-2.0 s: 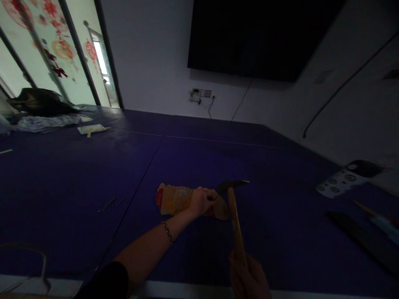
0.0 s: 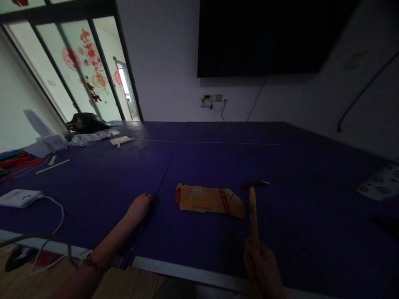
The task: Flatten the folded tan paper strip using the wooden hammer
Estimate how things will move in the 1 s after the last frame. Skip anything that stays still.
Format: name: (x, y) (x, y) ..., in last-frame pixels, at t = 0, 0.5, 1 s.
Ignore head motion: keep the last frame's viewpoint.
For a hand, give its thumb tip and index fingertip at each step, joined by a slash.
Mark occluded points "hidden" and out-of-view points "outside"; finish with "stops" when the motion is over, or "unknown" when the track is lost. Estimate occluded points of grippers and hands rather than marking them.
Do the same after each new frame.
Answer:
small metal nail: hidden (185, 187) (223, 194)
left hand: (147, 203)/(154, 202) (187, 189)/(186, 191) (223, 197)/(222, 198)

